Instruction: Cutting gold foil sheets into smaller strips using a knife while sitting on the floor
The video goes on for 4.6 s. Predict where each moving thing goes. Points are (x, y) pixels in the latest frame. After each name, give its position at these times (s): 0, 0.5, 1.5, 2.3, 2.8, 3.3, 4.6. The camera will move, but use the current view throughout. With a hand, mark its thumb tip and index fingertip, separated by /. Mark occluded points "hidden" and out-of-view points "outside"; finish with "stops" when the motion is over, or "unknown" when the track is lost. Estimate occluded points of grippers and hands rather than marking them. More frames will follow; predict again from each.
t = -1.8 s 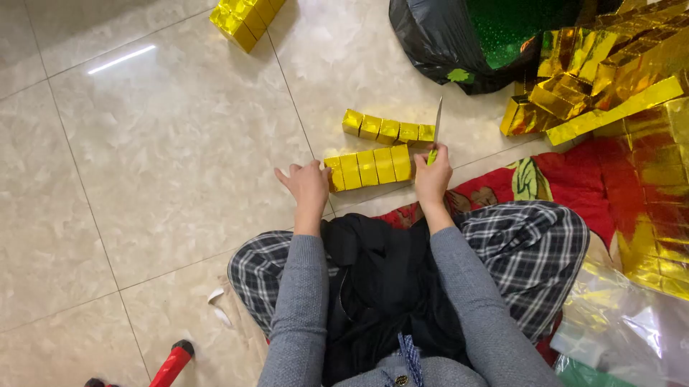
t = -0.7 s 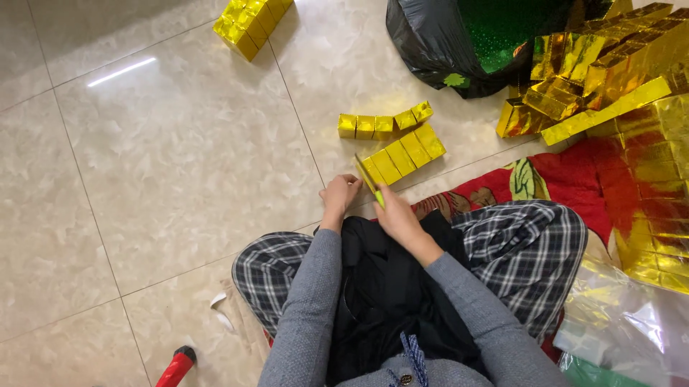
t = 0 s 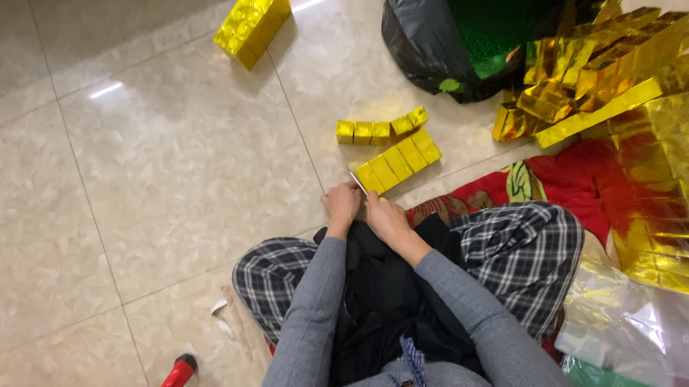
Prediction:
knife with lime-green handle: (361, 186) (452, 139) (492, 160) (465, 144) (447, 133) (394, 165) (381, 153)
segmented gold foil strip: (381, 130) (381, 130) (381, 130) (392, 138) (387, 158) (379, 156) (384, 146)
left hand: (358, 190)/(360, 187) (361, 175)/(352, 176) (355, 155)/(331, 123) (368, 150)/(351, 137) (364, 166)/(354, 148) (386, 202)/(392, 173) (354, 175)/(353, 177)
right hand: (366, 205)/(372, 196) (435, 152)/(436, 159) (501, 177)/(499, 166) (582, 111)/(594, 101) (446, 158)/(449, 139) (382, 197)/(387, 177) (386, 170)/(384, 154)

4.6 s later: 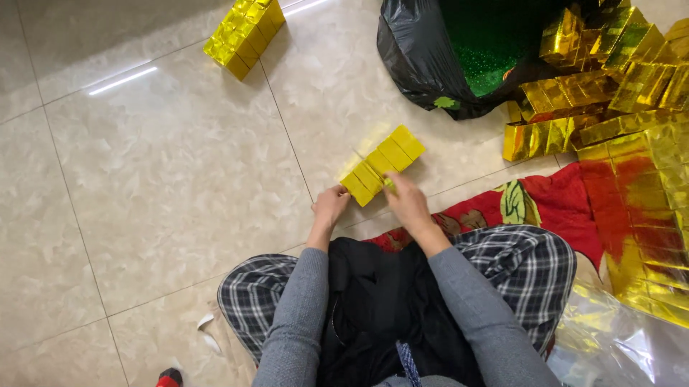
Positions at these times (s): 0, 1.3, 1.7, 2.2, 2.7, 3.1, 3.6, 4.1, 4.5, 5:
knife with lime-green handle: (378, 174) (357, 198) (404, 169) (427, 161) (492, 168) (390, 169) (404, 167) (400, 165) (386, 176) (348, 182)
segmented gold foil strip: (381, 164) (384, 164) (392, 162) (376, 173) (594, 57) stops
segmented gold foil strip: (234, 29) (234, 29) (234, 29) (234, 29) (234, 29) (234, 29) (240, 19) (256, 71) (309, 140) (319, 144)
segmented gold foil strip: (249, 38) (249, 38) (249, 38) (249, 38) (249, 38) (249, 38) (255, 27) (272, 71) (324, 136) (334, 136)
small tape roll: hidden hidden hidden hidden (326, 183) (269, 121) (203, 48) (248, 96) (283, 134) (325, 179)
left hand: (350, 193)/(349, 194) (349, 194)/(352, 192) (335, 182)/(339, 181) (343, 178)/(334, 178) (344, 179)/(324, 173) (300, 135)/(269, 123) (244, 67)/(207, 35) (274, 114)/(242, 93) (337, 182)/(306, 165) (337, 176)/(323, 172)
right hand: (382, 192)/(381, 176) (360, 212)/(371, 212) (399, 184)/(406, 182) (411, 171)/(418, 174) (467, 173)/(469, 177) (385, 185)/(393, 191) (395, 181)/(397, 188) (394, 177)/(395, 184) (383, 185)/(387, 193) (354, 203)/(357, 191)

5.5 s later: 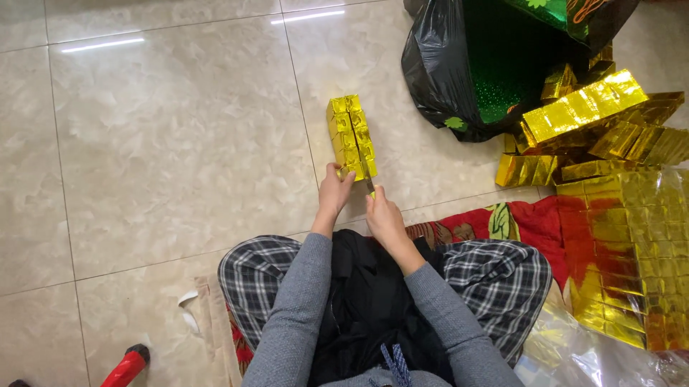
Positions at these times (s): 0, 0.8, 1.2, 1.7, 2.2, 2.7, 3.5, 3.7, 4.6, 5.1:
knife with lime-green handle: (368, 178) (367, 184) (366, 184) (361, 179) (373, 192) (356, 162) (359, 178) (378, 186) (411, 193) (409, 197)
segmented gold foil strip: (343, 139) (341, 139) (342, 139) (333, 134) (311, 149) (316, 189) (313, 191) (310, 199) (381, 186) (381, 186)
segmented gold foil strip: (361, 135) (359, 136) (359, 136) (360, 138) (368, 128) (390, 136) stops
left hand: (354, 172)/(340, 168) (355, 172)/(341, 168) (355, 172)/(342, 168) (342, 167)/(317, 148) (333, 135)/(310, 111) (345, 166)/(341, 146) (343, 165)/(335, 150) (345, 181)/(355, 170) (373, 215)/(380, 199) (388, 216)/(390, 193)
right hand: (368, 197)/(372, 193) (366, 194)/(371, 195) (364, 196)/(372, 199) (362, 197)/(367, 203) (368, 199)/(371, 192) (361, 180)/(361, 176) (362, 190)/(366, 189) (377, 203)/(379, 200) (395, 212)/(402, 198) (386, 215)/(396, 198)

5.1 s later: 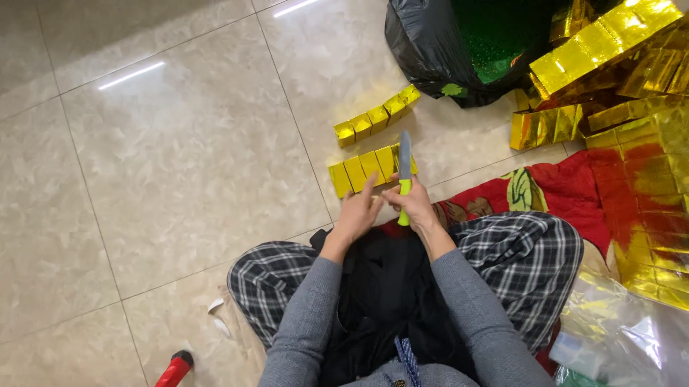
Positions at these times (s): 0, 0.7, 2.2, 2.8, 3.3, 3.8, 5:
knife with lime-green handle: (405, 175) (431, 132) (362, 195) (430, 151) (592, 142) (456, 144) (401, 178)
segmented gold foil strip: (371, 170) (371, 169) (394, 155) (376, 166) outside (679, 66) (679, 66)
segmented gold foil strip: (378, 118) (378, 118) (378, 118) (378, 118) (378, 118) (403, 127) (382, 174)
left hand: (382, 199)/(382, 175) (331, 181)/(329, 182) (345, 185)/(347, 186) (340, 169)/(334, 170) (355, 141)/(323, 121) (388, 152)/(371, 137) (390, 203)/(401, 193)
right hand: (383, 198)/(392, 179) (412, 152)/(421, 144) (363, 209)/(367, 200) (415, 159)/(420, 162) (575, 131)/(554, 137) (442, 155)/(440, 161) (390, 205)/(390, 179)

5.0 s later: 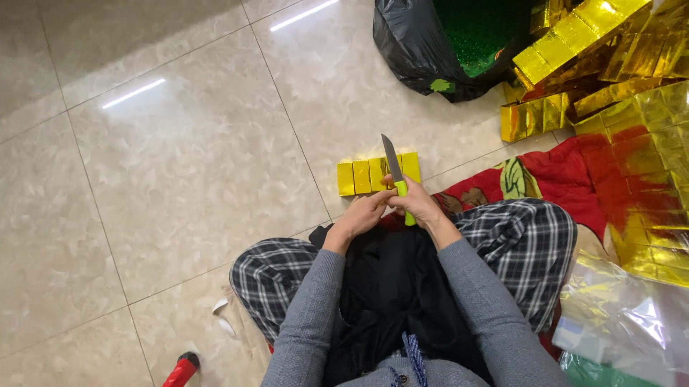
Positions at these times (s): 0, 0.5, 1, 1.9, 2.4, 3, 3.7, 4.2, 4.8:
knife with lime-green handle: (397, 177) (452, 156) (437, 152) (366, 185) (366, 184) (447, 123) (550, 117) outside outside
segmented gold foil strip: (378, 174) (380, 175) (382, 178) (387, 148) (388, 147) (393, 142) (478, 75) (553, 26) (553, 26)
large plastic-wrapped gold foil slab: (646, 183) (646, 183) (646, 183) (646, 183) (646, 183) (646, 183) (646, 183) (646, 183) (660, 178)
left hand: (386, 202)/(397, 192) (345, 178)/(340, 173) (347, 182)/(341, 185) (358, 179)/(359, 180) (358, 181)/(361, 180) (352, 161)/(348, 160) (353, 156)/(350, 158) (361, 161)/(356, 162) (362, 163)/(355, 165)
right hand: (387, 204)/(386, 179) (427, 171)/(440, 158) (421, 172)/(429, 163) (372, 203)/(378, 199) (375, 196)/(381, 195) (432, 137)/(443, 131) (523, 109)/(520, 114) outside outside

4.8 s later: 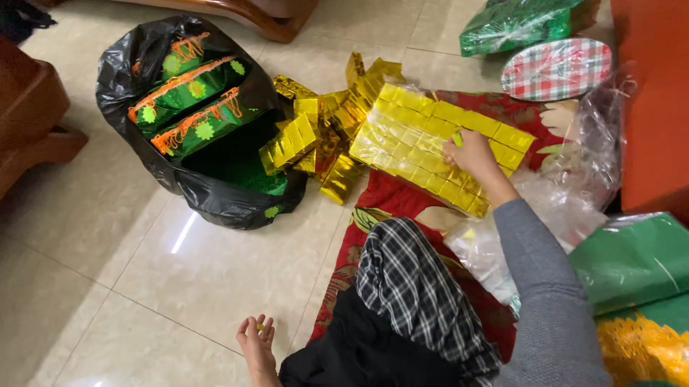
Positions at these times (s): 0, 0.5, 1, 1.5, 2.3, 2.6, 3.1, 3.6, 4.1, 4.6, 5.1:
knife with lime-green handle: (453, 135) (485, 132) (483, 104) (294, 218) (290, 335) (292, 287) (290, 279) (283, 294) (284, 309) (271, 287) (273, 234)
large plastic-wrapped gold foil slab: (439, 145) (438, 144) (442, 142) (288, 190) (252, 328) (245, 328) (245, 328) (245, 328) (253, 326) (245, 338) (245, 335)
small tape roll: (259, 327) (262, 329) (228, 336) (165, 366) (240, 337) (260, 329) (254, 341) (253, 336) (263, 328) (273, 321) (252, 344)
left hand: (249, 317)/(250, 321) (255, 318)/(252, 322) (232, 328)/(224, 327) (214, 347)/(177, 358) (296, 330)/(287, 322) (276, 332)/(260, 318) (228, 352)/(243, 330) (229, 352)/(243, 328) (302, 321)/(294, 313) (281, 318)/(277, 311) (259, 337)/(258, 333)
right hand: (445, 144)/(452, 149) (483, 147)/(496, 133) (481, 127)/(495, 127) (310, 227)/(308, 208) (310, 321)/(300, 317) (300, 300)/(299, 289) (298, 294)/(301, 288) (290, 305)/(290, 292) (299, 312)/(298, 303) (291, 294)/(282, 276) (281, 257)/(273, 241)

